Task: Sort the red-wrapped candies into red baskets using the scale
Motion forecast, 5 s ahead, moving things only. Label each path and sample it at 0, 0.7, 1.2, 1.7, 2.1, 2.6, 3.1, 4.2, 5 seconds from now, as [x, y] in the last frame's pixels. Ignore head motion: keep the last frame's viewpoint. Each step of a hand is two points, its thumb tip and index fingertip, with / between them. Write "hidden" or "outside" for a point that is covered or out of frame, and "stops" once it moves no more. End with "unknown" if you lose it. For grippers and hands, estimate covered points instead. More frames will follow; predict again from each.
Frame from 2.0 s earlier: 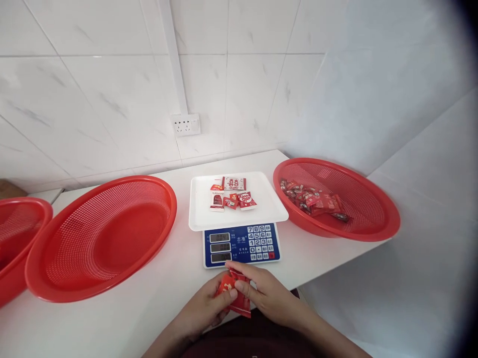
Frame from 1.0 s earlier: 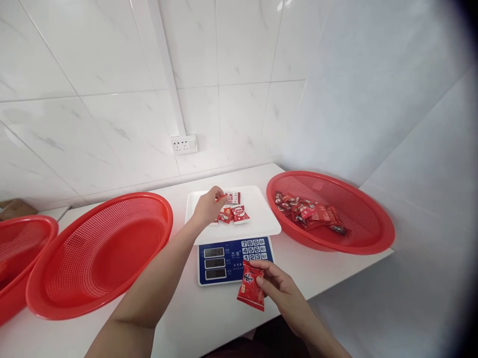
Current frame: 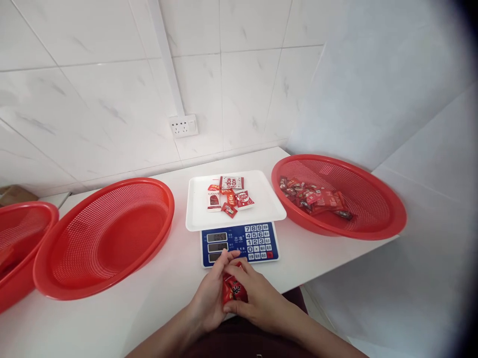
red and white candy: [243, 199] [243, 199] [243, 199] [240, 194] [236, 189] [95, 235] stops
left hand: [224, 248]/[237, 251] [198, 244]/[196, 233] [193, 226]/[188, 214] [168, 240]/[162, 225] [156, 250]/[153, 240] [155, 251]/[156, 241] [188, 227]/[189, 216] [189, 218]/[191, 213] [188, 217]/[193, 214]
right hand: [227, 306]/[217, 271] [298, 200]/[296, 189] [283, 213]/[281, 209] [225, 217]/[223, 196] [235, 190]/[231, 191] [191, 202]/[192, 182] [283, 209]/[284, 203] [279, 209]/[276, 208] [281, 209]/[274, 206]

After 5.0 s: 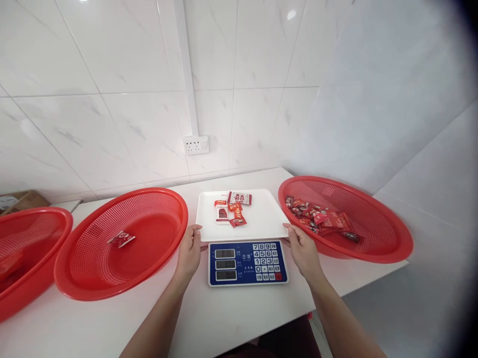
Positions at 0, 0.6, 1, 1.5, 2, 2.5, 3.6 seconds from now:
small red candy: [238, 222] [238, 222] [237, 224] [190, 244] [123, 272] [123, 272] hidden
white packet with red characters: [240, 198] [240, 198] [240, 198] [240, 198] [234, 203] [234, 194] [128, 259]
red candy with yellow print: [234, 207] [234, 207] [234, 207] [234, 207] [236, 202] [239, 198] [134, 244]
left hand: [200, 230]/[203, 228] [204, 234]/[204, 228] [201, 244]/[195, 230] [167, 267]/[166, 256] [164, 266]/[166, 256] [165, 266]/[165, 256] [168, 262]/[168, 252]
right hand: [289, 227]/[281, 224] [288, 231]/[284, 225] [235, 228]/[229, 220] [188, 223]/[179, 211] [226, 209]/[228, 201] [233, 187]/[231, 191] [209, 203]/[206, 198]

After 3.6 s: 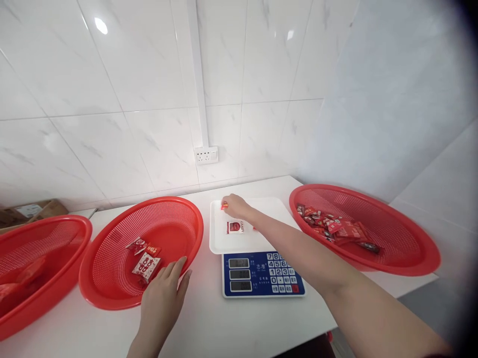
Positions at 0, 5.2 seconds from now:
right hand: [222, 211]/[218, 206] [322, 272]/[313, 268]

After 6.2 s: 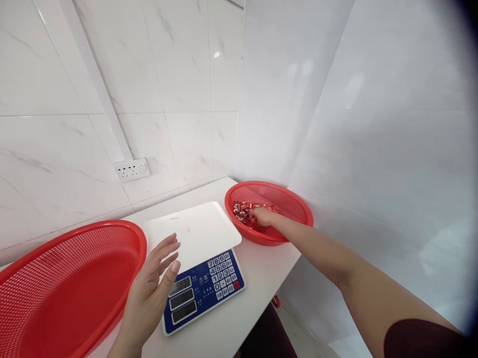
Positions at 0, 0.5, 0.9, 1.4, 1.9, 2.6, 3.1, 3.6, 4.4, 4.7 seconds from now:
pinkish-red candy: hidden [198, 207] [151, 234] [151, 234] [151, 234] [165, 227] [181, 226] stops
dark brown and red candy: hidden hidden [180, 241] [180, 241] [180, 241] [180, 241] [180, 241] [180, 241] [188, 243] [190, 243]
small orange-red candy: hidden [222, 199] [207, 212] [233, 249] hidden hidden [198, 225] stops
red snack packet with black lettering: hidden [218, 210] [198, 227] [203, 277] outside [64, 304] [27, 326] [35, 320] [49, 316] [43, 317]
left hand: [177, 258]/[180, 245] [164, 251]/[173, 248] [147, 252]/[154, 245] [200, 275]/[204, 260] outside/[1, 351] [51, 295]/[65, 279] outside/[17, 301] outside/[26, 297] [23, 318]/[48, 286] [7, 330]/[40, 281]
right hand: [254, 220]/[252, 219] [210, 207]/[214, 202] [189, 223]/[196, 221] [217, 251]/[212, 245] [183, 240]/[175, 226] [165, 225]/[163, 219] [121, 305]/[120, 310] [98, 335]/[89, 333] [190, 258]/[187, 242] [223, 252]/[220, 249]

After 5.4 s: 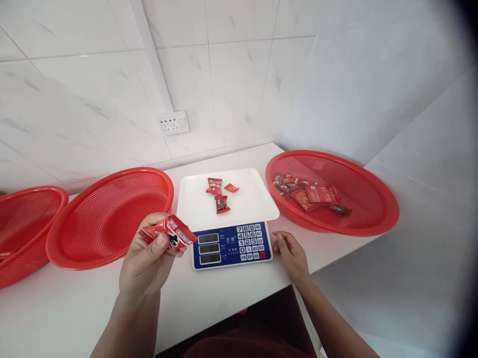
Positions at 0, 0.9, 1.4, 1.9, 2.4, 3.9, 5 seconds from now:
red snack packet with black lettering: [170, 235] [268, 283] [261, 301] [229, 296] [237, 297] [245, 198] [246, 195]
left hand: [164, 235]/[169, 224] [282, 292]/[277, 282] [255, 296]/[258, 315] [219, 288]/[220, 309] [236, 292]/[240, 316] [224, 296]/[225, 310] [229, 292]/[228, 306]
right hand: [278, 234]/[273, 235] [288, 288]/[276, 289] [269, 295]/[269, 317] [232, 292]/[235, 315] [239, 292]/[247, 314] [251, 198]/[250, 197] [301, 217]/[300, 211]

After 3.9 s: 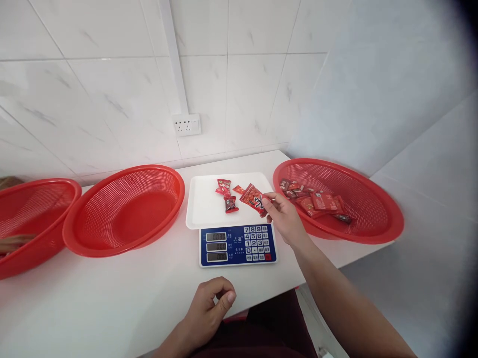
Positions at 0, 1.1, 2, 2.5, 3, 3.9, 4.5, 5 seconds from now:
red plastic basket: [338, 200] [338, 201] [349, 202] stops
dark brown and red candy: hidden hidden hidden hidden [294, 183] [220, 205] stops
dark red packet with white label: hidden hidden hidden hidden [311, 172] [285, 264] [253, 298] [255, 305]
right hand: [262, 198]/[260, 198] [308, 221]/[307, 215] [316, 211]/[313, 205] unknown

